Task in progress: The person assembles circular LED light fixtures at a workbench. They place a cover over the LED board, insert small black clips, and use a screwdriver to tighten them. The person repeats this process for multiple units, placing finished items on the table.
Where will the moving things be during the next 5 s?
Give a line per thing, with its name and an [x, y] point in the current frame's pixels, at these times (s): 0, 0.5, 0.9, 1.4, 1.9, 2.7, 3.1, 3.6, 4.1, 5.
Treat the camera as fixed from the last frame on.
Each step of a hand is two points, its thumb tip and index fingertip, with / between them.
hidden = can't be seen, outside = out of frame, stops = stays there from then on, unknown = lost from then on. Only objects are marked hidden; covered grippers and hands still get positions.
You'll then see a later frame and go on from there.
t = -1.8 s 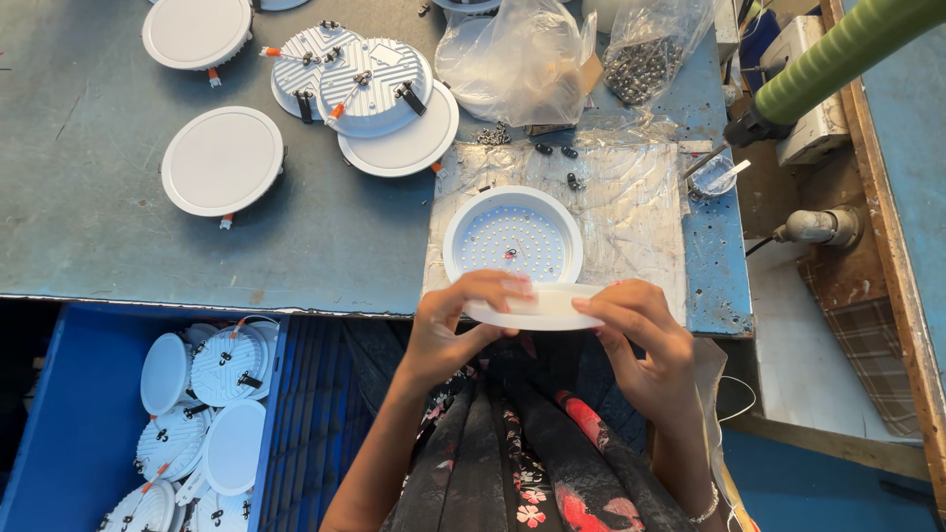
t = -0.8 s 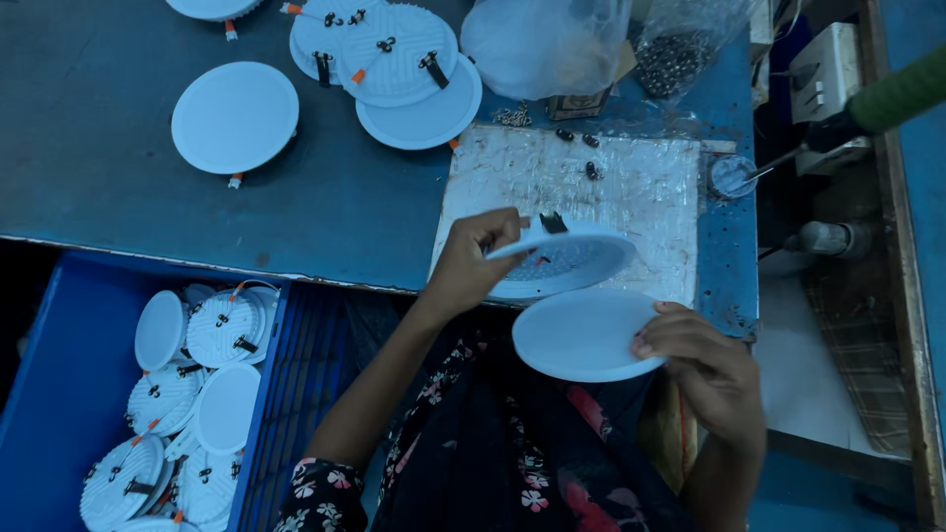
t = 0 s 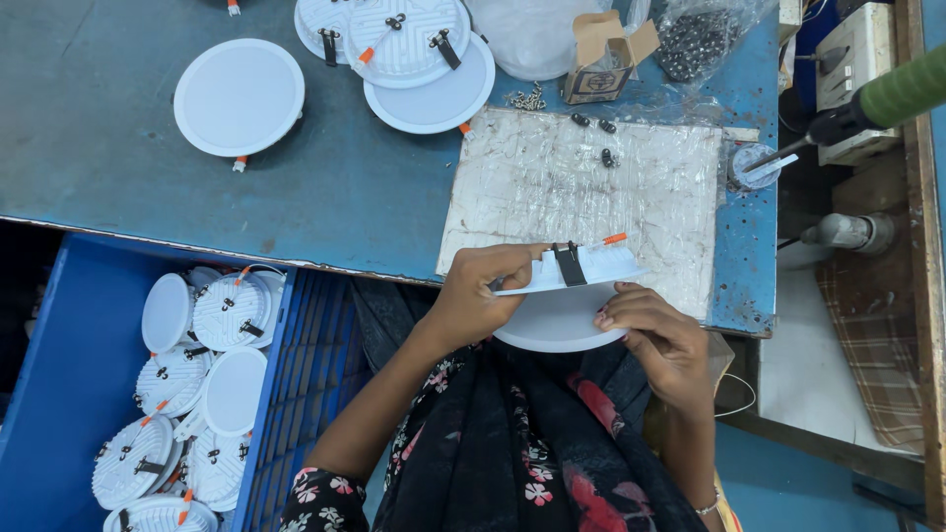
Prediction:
white round diffuser cover: [562, 319] [560, 312] [559, 275] [559, 252] [528, 242] [568, 322] [560, 331] [553, 318] [550, 310] [579, 305]
round LED housing with clips: [571, 269] [568, 271] [550, 247] [551, 240] [527, 243] [568, 299] [560, 310] [554, 300] [551, 294] [575, 285]
left hand: [524, 284]/[500, 282] [529, 282]/[509, 284] [541, 282]/[561, 229] [550, 275]/[561, 227] [483, 226]/[478, 189] [565, 320]/[574, 251] [562, 327]/[569, 256] [558, 317]/[553, 251] [555, 315]/[564, 260] [552, 317]/[578, 269]
right hand: [618, 332]/[609, 323] [615, 322]/[606, 307] [594, 275]/[603, 247] [569, 262]/[604, 239] [577, 285]/[575, 257] [573, 325]/[576, 278] [592, 259]/[587, 282] [585, 247]/[588, 264] [583, 237]/[589, 258] [634, 149]/[629, 141]

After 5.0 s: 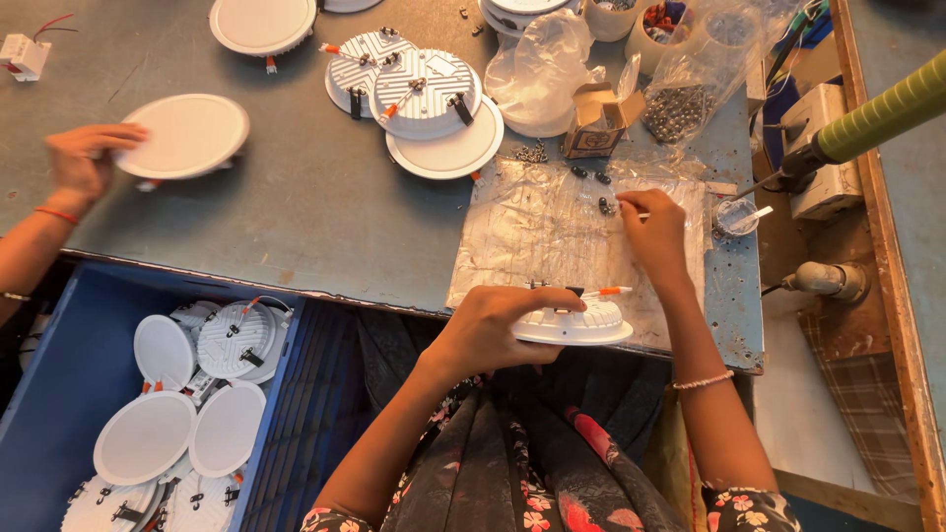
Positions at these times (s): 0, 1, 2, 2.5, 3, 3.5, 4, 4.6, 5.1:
white round diffuser cover: [576, 337] [572, 335] [558, 333] [557, 330] [579, 328] [579, 331] [586, 334] [584, 334] [579, 324]
green electric screwdriver: [869, 121] [869, 121] [869, 121] [869, 121] [869, 121] [829, 374] [770, 378] [772, 354] [765, 354]
left hand: [552, 348]/[576, 304] [551, 349]/[574, 310] [564, 345]/[583, 301] [564, 340]/[582, 297] [564, 340]/[580, 302] [562, 344]/[582, 307] [575, 346]/[597, 312] [576, 346]/[595, 310] [579, 337]/[586, 299]
right hand: [622, 203]/[618, 196] [628, 216]/[631, 211] [588, 330]/[596, 331] [587, 323]/[591, 318] unknown

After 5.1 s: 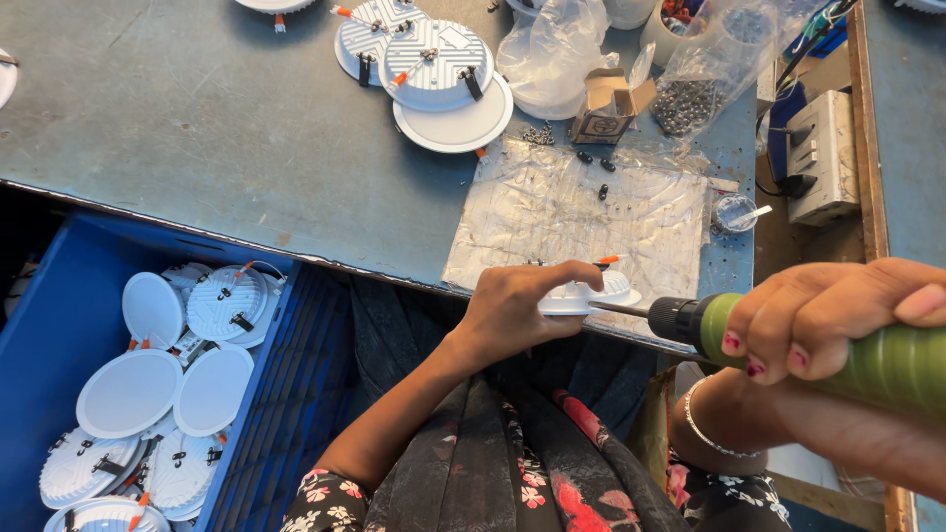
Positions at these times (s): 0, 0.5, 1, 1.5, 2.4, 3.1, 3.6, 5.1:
white round diffuser cover: [585, 307] [575, 298] [527, 268] [546, 254] [524, 327] [539, 308] [545, 308] [531, 299]
round LED housing with clips: [584, 293] [570, 283] [527, 268] [546, 254] [522, 306] [538, 293] [540, 285] [529, 283]
green electric screwdriver: [783, 337] [835, 279] [819, 104] stops
left hand: [584, 320]/[595, 283] [568, 305]/[572, 246] [474, 247]/[472, 223] [496, 261]/[455, 209] [534, 328]/[526, 269] [532, 311]/[551, 271] [536, 310]/[549, 280] [552, 292]/[555, 262]
right hand: [945, 358]/[899, 314] outside/[913, 276] [758, 286]/[783, 257] [604, 287]/[607, 252] [536, 335]/[537, 291] [597, 229]/[581, 258] [627, 197]/[624, 191] [557, 302]/[549, 294]

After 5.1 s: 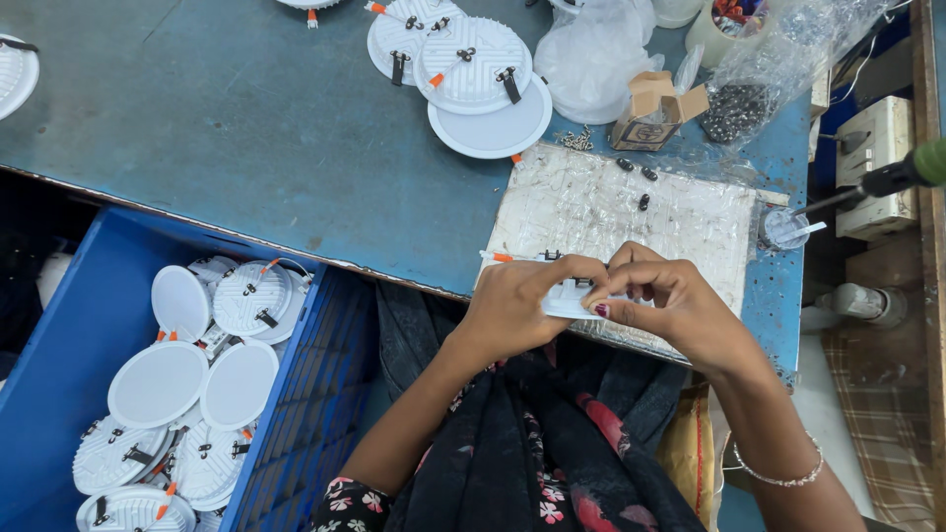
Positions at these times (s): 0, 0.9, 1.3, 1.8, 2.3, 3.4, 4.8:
white round diffuser cover: [571, 312] [582, 318] [600, 318] [597, 316] [596, 327] [601, 314] [289, 154]
round LED housing with clips: [569, 294] [580, 300] [596, 301] [594, 299] [593, 305] [598, 293] [290, 160]
green electric screwdriver: [919, 167] [919, 167] [919, 167] [896, 325] [863, 361] [834, 347] [940, 273]
left hand: [593, 305]/[599, 275] [594, 307]/[594, 279] [585, 305]/[591, 281] [581, 306]/[590, 285] [583, 313]/[597, 301] [593, 304]/[611, 286] [241, 168]/[249, 174]
right hand: [598, 315]/[589, 307] [611, 306]/[615, 293] [938, 185]/[931, 178] outside outside outside/[930, 327] outside

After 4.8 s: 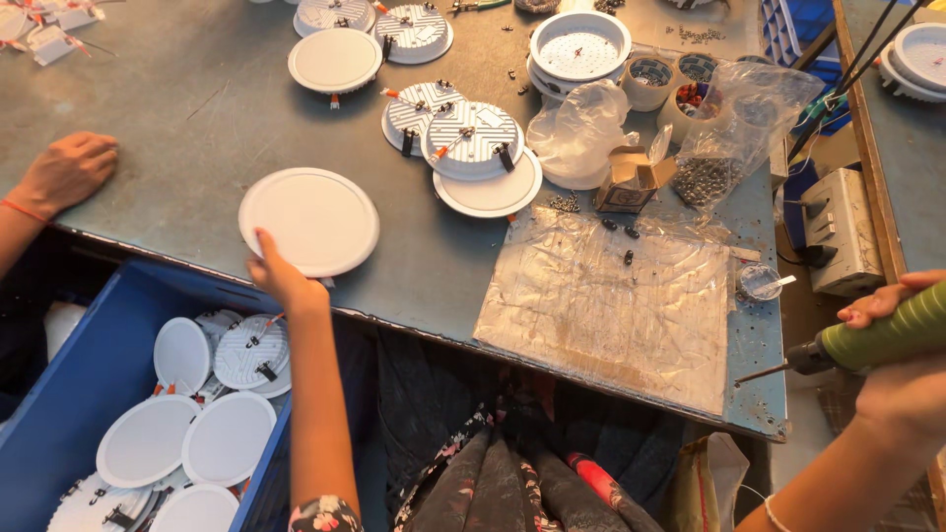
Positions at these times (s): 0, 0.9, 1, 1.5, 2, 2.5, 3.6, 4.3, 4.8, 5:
white round diffuser cover: [309, 222] [294, 164] stops
round LED housing with clips: [309, 226] [295, 168] stops
green electric screwdriver: [884, 334] outside stops
round LED housing with clips: [579, 46] [579, 46] [577, 46] [575, 35] [635, 179] [607, 331] [648, 319] stops
translucent plastic bag: [576, 136] [576, 136] [576, 136] [576, 136] [576, 136] [576, 136] [576, 136] [588, 122] [633, 81] [645, 264]
stack of white diffuser covers: [576, 157] [576, 157] [576, 157] [576, 157] [576, 157] [576, 157] [576, 157] [576, 157] [659, 104] [655, 282]
left hand: [264, 233]/[270, 238] [531, 58]/[512, 62] [534, 62]/[515, 65] [550, 13]/[538, 26] [546, 134]/[536, 144] [531, 250]/[534, 265] [536, 243]/[533, 253] [601, 91]/[588, 91] outside [738, 232]/[760, 167]
right hand: outside/[902, 316] [682, 319]/[685, 336] [680, 317]/[684, 335] [681, 317]/[682, 335] [682, 313]/[680, 329] [683, 315]/[684, 332] [674, 323]/[679, 339] [676, 322]/[680, 340] [716, 296]/[714, 293] [844, 284]/[822, 233]

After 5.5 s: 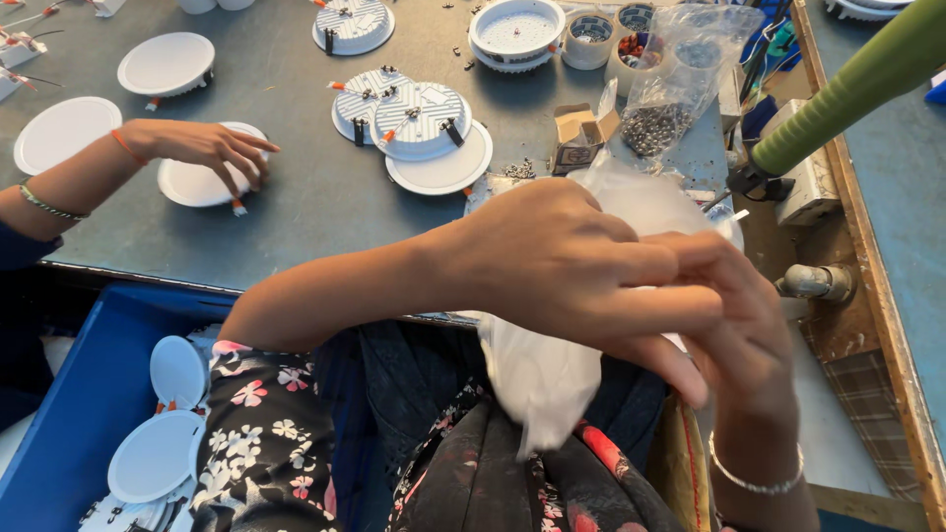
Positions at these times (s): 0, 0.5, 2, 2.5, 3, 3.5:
translucent plastic bag: [554, 347] [509, 381] [453, 345] [551, 215] [416, 184] [311, 252]
stack of white diffuser covers: [542, 369] [509, 394] [440, 354] [512, 189] [482, 173] [504, 117]
left hand: [679, 400]/[646, 301] [625, 413]/[598, 332] [721, 365]/[729, 349] [452, 228]/[471, 237] [287, 243]/[297, 233] [224, 287]/[236, 278]
right hand: [682, 308]/[649, 275] [606, 271]/[577, 208] [513, 275]/[497, 257] [557, 214]/[539, 194] [524, 168]/[515, 147] [499, 152]/[496, 135]

